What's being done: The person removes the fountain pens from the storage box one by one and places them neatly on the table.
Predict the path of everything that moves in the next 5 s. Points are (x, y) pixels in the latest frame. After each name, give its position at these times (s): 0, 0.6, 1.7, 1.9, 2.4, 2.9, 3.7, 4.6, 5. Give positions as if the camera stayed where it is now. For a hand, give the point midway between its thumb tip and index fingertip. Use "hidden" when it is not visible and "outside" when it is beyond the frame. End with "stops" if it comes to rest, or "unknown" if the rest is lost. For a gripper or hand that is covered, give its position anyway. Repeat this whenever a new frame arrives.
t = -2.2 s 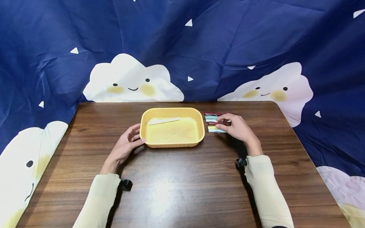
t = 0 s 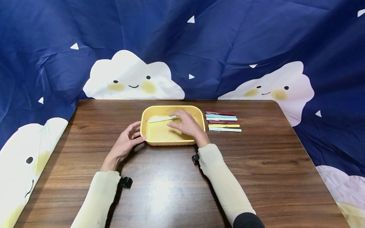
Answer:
white fountain pen: (164, 118) (164, 119) (165, 126) (165, 128) (165, 128) (170, 124) (179, 122) (189, 122) (195, 123)
right hand: (173, 120) (173, 121) (177, 126) (177, 127) (178, 126) (184, 123) (193, 122) (204, 122) (208, 124)

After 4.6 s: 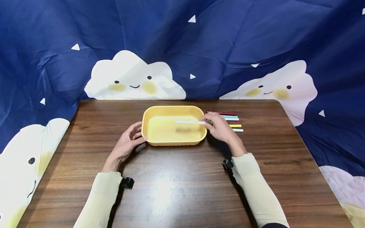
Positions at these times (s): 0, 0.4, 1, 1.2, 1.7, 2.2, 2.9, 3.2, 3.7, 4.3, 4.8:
white fountain pen: (190, 122) (196, 123) (205, 124) (208, 125) (213, 126) (224, 126) (225, 132) stops
right hand: (205, 122) (209, 124) (219, 125) (222, 126) (227, 127) (237, 127) (238, 132) stops

